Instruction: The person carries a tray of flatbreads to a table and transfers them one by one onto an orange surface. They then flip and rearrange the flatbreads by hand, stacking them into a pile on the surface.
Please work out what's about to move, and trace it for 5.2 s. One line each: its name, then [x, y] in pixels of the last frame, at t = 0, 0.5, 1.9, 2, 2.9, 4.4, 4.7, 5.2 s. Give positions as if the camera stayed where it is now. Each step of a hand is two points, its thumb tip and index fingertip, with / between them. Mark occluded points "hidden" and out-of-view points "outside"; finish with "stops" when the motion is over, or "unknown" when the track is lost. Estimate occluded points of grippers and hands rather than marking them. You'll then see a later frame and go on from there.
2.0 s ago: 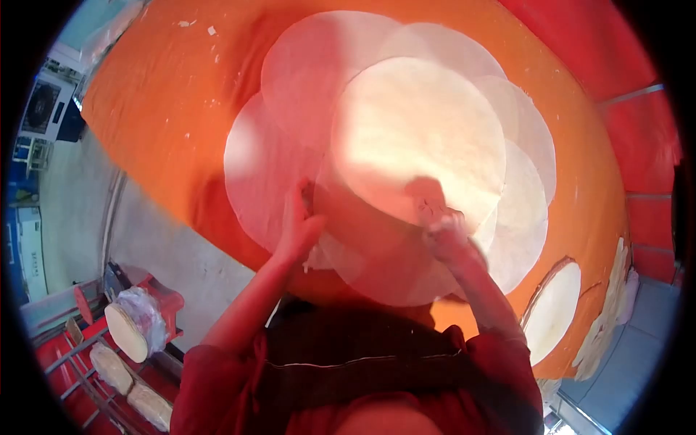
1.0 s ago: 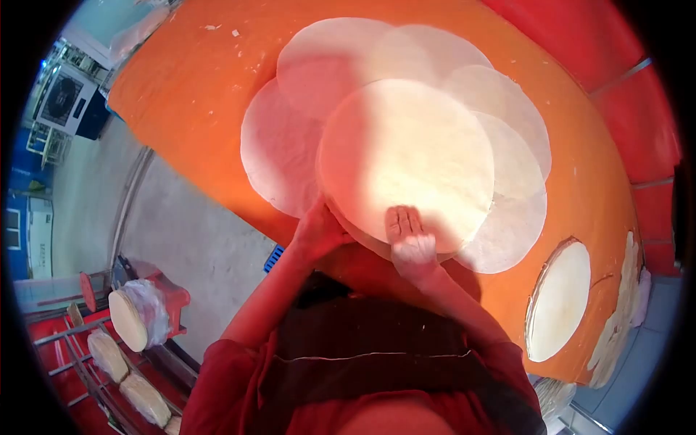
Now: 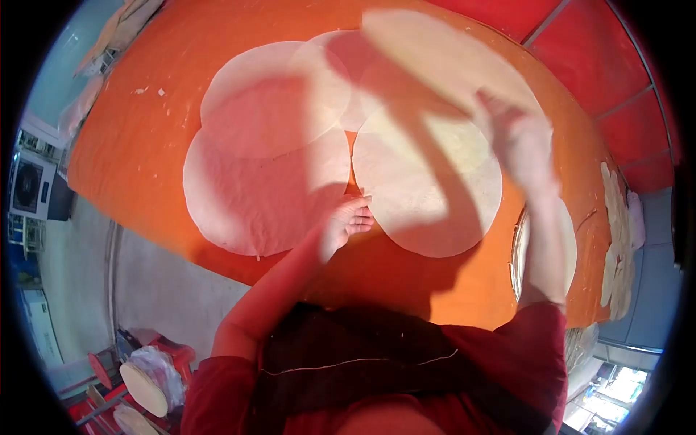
small stack of round flatbreads: [451, 67] [427, 172] [433, 101] [431, 102] [417, 211] [446, 241] [439, 240] [439, 232]
left hand: [366, 198]/[367, 203] [364, 192]/[376, 192] [392, 145]/[403, 121] [385, 128]/[395, 123] [354, 198]/[339, 178] [390, 167]/[393, 161] [372, 163]/[378, 166] [376, 161]/[377, 155]
right hand: [504, 123]/[482, 94] [405, 233]/[414, 210] [415, 144]/[418, 125] [422, 145]/[420, 130] [490, 234]/[490, 220] [512, 263]/[500, 253] [507, 255]/[493, 253] [508, 259]/[497, 255]

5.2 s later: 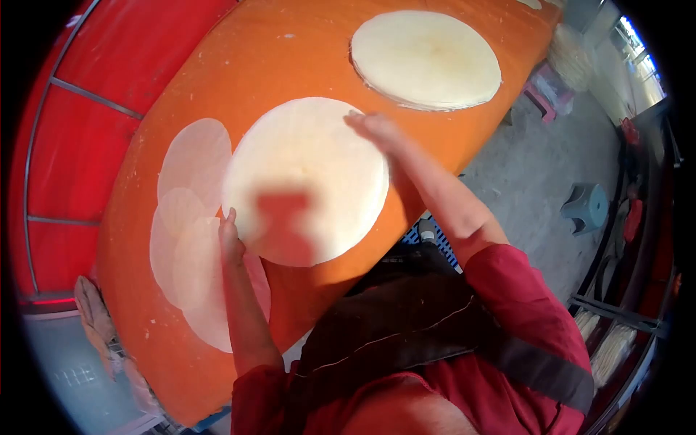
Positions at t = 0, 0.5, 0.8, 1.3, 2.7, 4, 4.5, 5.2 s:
small stack of round flatbreads: [307, 181] [308, 181] [312, 180] [317, 175] [431, 54] hidden hidden hidden
thin round flatbread: [214, 288] [214, 288] [214, 288] [214, 288] [214, 288] [214, 288] [230, 296] [215, 301]
thin round flatbread: [183, 246] [183, 246] [183, 246] [183, 246] [183, 246] [183, 246] [182, 257] [168, 267]
left hand: [233, 208]/[236, 201] [251, 212]/[236, 200] [244, 217]/[243, 209] [257, 215]/[249, 204] [387, 79]/[376, 79] [239, 284]/[232, 285] [247, 351]/[244, 352] [237, 352]/[242, 347]
right hand: [356, 119]/[356, 127] [362, 130]/[379, 137] [381, 145]/[380, 138] [389, 106]/[374, 117] [469, 30]/[468, 28] [380, 9]/[379, 7] [210, 260]/[201, 261] [179, 282]/[180, 277]

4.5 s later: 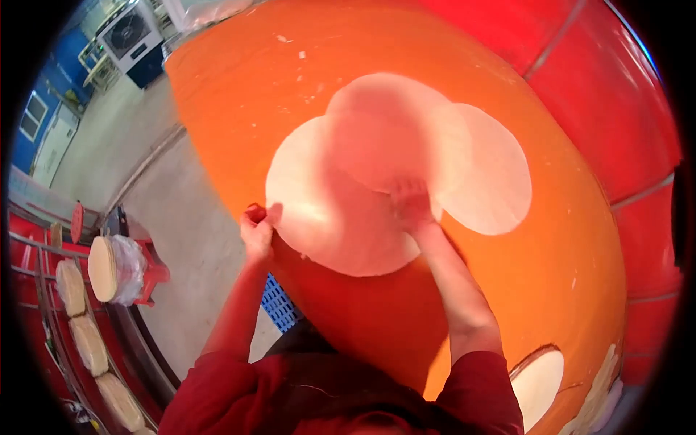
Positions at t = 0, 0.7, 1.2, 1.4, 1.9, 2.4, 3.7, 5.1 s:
thick pile of round flatbreads: [535, 386] [535, 386] [535, 386] [535, 386] [535, 386] [535, 386] [535, 386] [508, 395]
thin round flatbread: [343, 207] [339, 194] [334, 191] [339, 193] [333, 205] [325, 204] [394, 259] hidden
thin round flatbread: [394, 136] [387, 120] [341, 183] [348, 188] [339, 205] hidden hidden hidden
thin round flatbread: [484, 170] [484, 170] [484, 170] [484, 170] [483, 145] [346, 195] hidden hidden
left hand: [267, 217]/[265, 210] [267, 204]/[273, 213] [270, 205]/[277, 210] [271, 210]/[276, 209] [272, 247]/[277, 247] [255, 217]/[270, 220] [338, 223]/[323, 214] [502, 393]/[504, 383]
right hand: [396, 198]/[396, 185] [382, 162]/[388, 165] [306, 251]/[314, 247] [329, 241]/[330, 238] [468, 164]/[462, 149] [320, 259]/[315, 242] [458, 314]/[461, 308] [519, 434]/[523, 431]

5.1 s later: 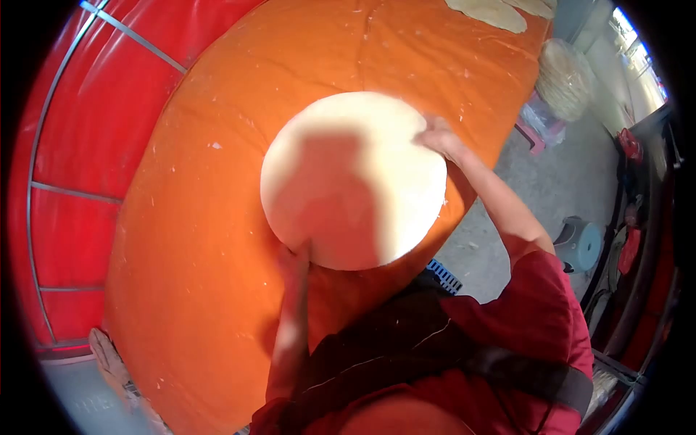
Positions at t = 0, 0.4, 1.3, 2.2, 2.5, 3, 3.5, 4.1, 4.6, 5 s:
thick pile of round flatbreads: [353, 182] [327, 180] [290, 278] outside outside outside outside outside outside outside
left hand: [307, 241]/[300, 238] [281, 215]/[291, 217] [264, 304]/[264, 293] outside outside outside outside outside outside outside
right hand: [412, 139]/[416, 123] [391, 120]/[396, 118] [361, 178]/[359, 160] [253, 385]/[255, 378] [247, 408]/[241, 393] outside outside outside outside outside

